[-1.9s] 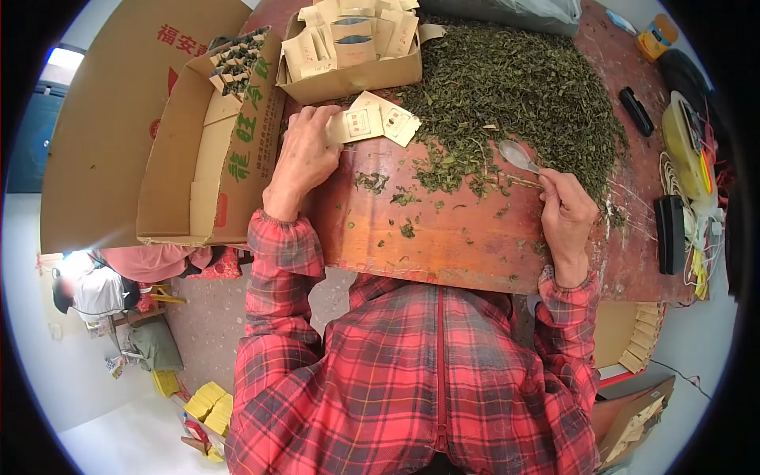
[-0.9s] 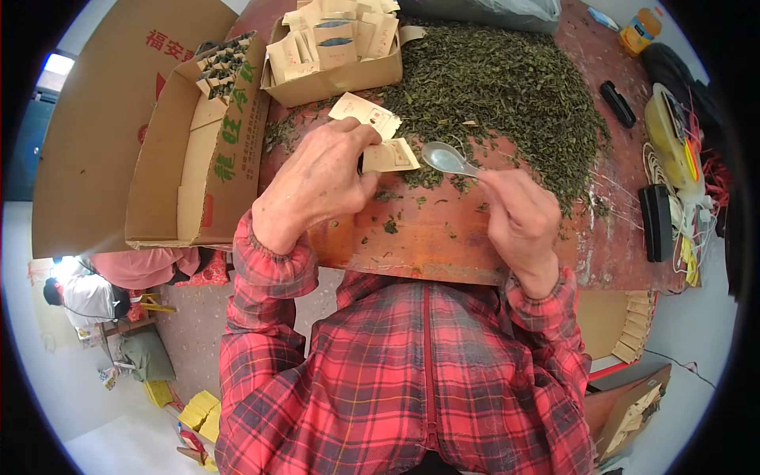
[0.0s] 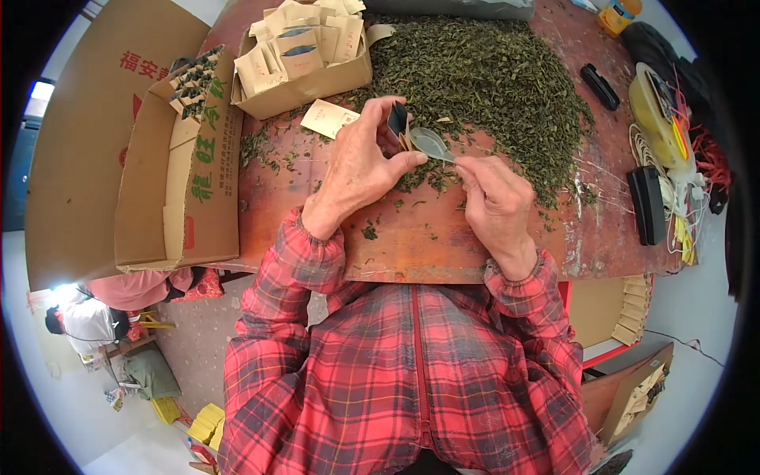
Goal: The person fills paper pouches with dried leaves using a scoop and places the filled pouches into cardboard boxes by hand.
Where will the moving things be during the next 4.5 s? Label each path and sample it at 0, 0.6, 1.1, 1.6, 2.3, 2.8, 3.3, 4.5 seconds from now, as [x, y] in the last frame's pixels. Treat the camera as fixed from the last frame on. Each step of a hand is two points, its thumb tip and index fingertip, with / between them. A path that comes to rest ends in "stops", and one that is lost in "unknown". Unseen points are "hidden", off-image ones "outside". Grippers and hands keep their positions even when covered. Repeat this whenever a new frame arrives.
clear plastic spoon: [433, 146] [451, 175] [443, 150] [441, 125] [452, 123] [452, 122] [460, 117] [463, 108]
kraft paper pouch: [399, 127] [379, 117] [383, 109] [401, 112] [418, 122] [421, 128] [417, 121] [423, 122]
left hand: [419, 157]/[400, 103] [401, 147]/[382, 105] [403, 135]/[379, 117] [419, 137]/[393, 120] [431, 151]/[414, 116] [439, 158]/[422, 122] [427, 149]/[413, 114] [428, 149]/[412, 106]
right hand: [466, 171]/[461, 160] [480, 180]/[479, 179] [467, 141]/[467, 149] [459, 123]/[459, 122] [471, 127]/[469, 120] [470, 126]/[468, 121] [478, 121]/[475, 114] [502, 116]/[486, 106]

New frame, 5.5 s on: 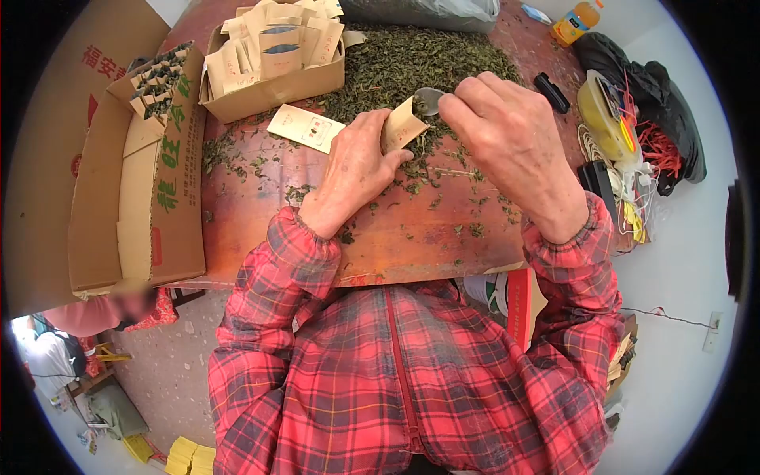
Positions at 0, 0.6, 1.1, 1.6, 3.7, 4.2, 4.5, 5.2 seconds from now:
clear plastic spoon: [431, 101] [449, 157] [423, 141] [427, 139] [445, 101] [440, 102] stops
kraft paper pouch: [403, 126] [384, 120] [390, 128] [391, 131] [405, 128] stops
left hand: [405, 154]/[389, 112] [394, 138]/[378, 115] [405, 151]/[387, 130] [408, 154]/[388, 130] [408, 154]/[390, 115] stops
right hand: [462, 122]/[454, 110] [477, 159]/[475, 158] [442, 144]/[438, 141] [442, 142]/[442, 136] [470, 123]/[474, 117] [472, 130]/[462, 114] [471, 132]/[461, 114] [471, 131]/[471, 120]

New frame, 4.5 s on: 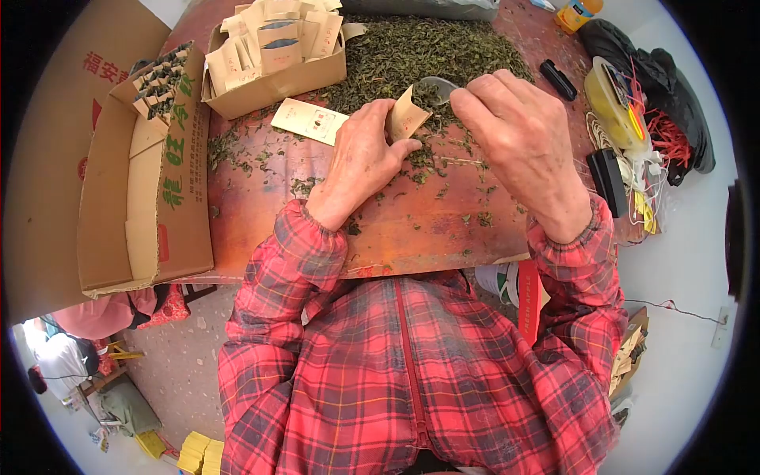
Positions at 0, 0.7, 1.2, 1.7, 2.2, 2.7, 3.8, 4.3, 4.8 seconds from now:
clear plastic spoon: [437, 90] [439, 88] [442, 86] [447, 114] [443, 119] [441, 122] [435, 130] stops
kraft paper pouch: [407, 115] [407, 119] [397, 117] [360, 141] [357, 146] [360, 136] [115, 156] [147, 137] [154, 127]
left hand: [412, 142]/[394, 108] [412, 142]/[394, 110] [410, 139]/[387, 105] [379, 161]/[351, 140] [375, 163]/[348, 143] [373, 161]/[349, 136] [144, 178]/[134, 170] [168, 157]/[159, 154] [175, 147]/[162, 143]
right hand: [473, 119]/[463, 101] [474, 117]/[473, 106] [486, 116]/[478, 100] [490, 140]/[476, 125] [479, 140]/[468, 126] [476, 140]/[467, 128] [469, 138]/[461, 133] stops

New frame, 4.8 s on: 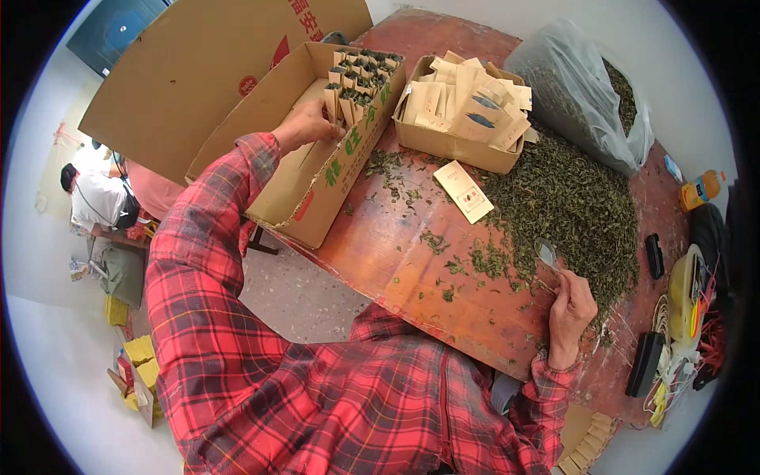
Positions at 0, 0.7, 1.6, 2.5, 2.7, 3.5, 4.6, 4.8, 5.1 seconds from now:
clear plastic spoon: [547, 255] [547, 254] [547, 257] [548, 258] [546, 257] [548, 258] [548, 256] [557, 263] [568, 275]
kraft paper pouch: [463, 191] [463, 191] [463, 191] [464, 198] [466, 197] [472, 198] [481, 214] [493, 219] [510, 213]
left hand: [343, 132]/[332, 120] [344, 128]/[334, 109] [412, 201]/[431, 167] [462, 211]/[471, 181] [462, 210]/[467, 169] [460, 211]/[470, 164] [490, 240]/[487, 199] [498, 242]/[498, 202] [512, 238]/[514, 200]
right hand: [567, 276]/[564, 270] [564, 277]/[563, 271] [561, 277]/[562, 272] [559, 278]/[561, 271] [559, 278]/[561, 271] [559, 278]/[562, 273] [562, 278]/[564, 272] [570, 283]/[570, 277] [584, 284]/[583, 286]

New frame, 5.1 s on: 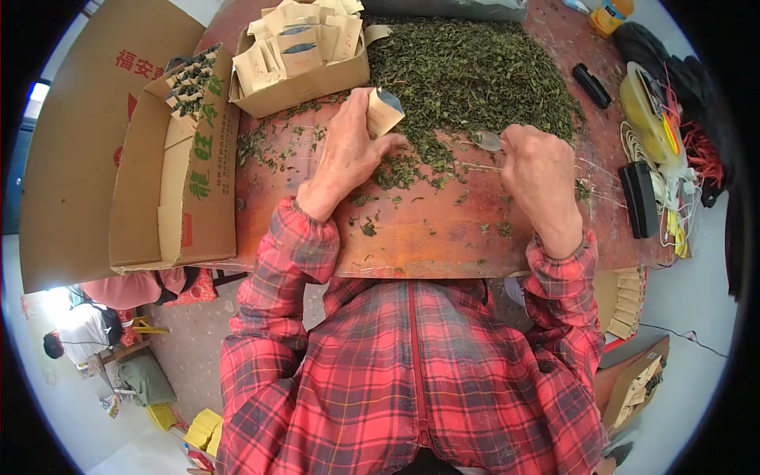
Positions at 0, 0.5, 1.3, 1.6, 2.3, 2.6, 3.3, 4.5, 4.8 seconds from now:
clear plastic spoon: [488, 141] [471, 115] [486, 105] [483, 101] [464, 99] [457, 100] [443, 98] [484, 156] [459, 129]
kraft paper pouch: [384, 114] [413, 103] [424, 107] [425, 106] [427, 110] [430, 110] [427, 110] [413, 99] [427, 104]
left hand: [403, 137]/[379, 99] [432, 132]/[408, 92] [443, 142]/[418, 97] [441, 142]/[419, 94] [444, 142]/[423, 94] [438, 140]/[422, 94] [430, 137]/[419, 89] [426, 125]/[406, 88] [434, 130]/[418, 92]
right hand: [513, 143]/[512, 145] [485, 116]/[483, 112] [511, 114]/[507, 105] [512, 106]/[504, 99] [499, 113]/[482, 100] [490, 117]/[473, 103] [472, 124]/[458, 106] [512, 153]/[509, 153] [481, 128]/[479, 128]

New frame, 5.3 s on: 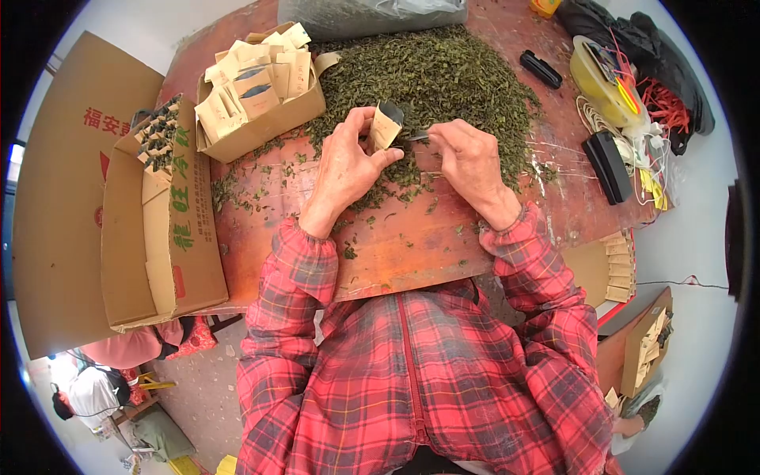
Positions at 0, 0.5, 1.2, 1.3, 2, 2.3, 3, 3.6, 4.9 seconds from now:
clear plastic spoon: [417, 137] [433, 121] [426, 113] [424, 113] [409, 106] [405, 104] [403, 102] [403, 107] [395, 110]
right hand: [437, 135]/[433, 130] [455, 123]/[452, 116] [458, 116]/[445, 108] [458, 117]/[442, 110] [440, 118]/[437, 113] [444, 118]/[441, 112] [440, 123]/[429, 113] [440, 128]/[434, 118] [432, 135]/[420, 120]

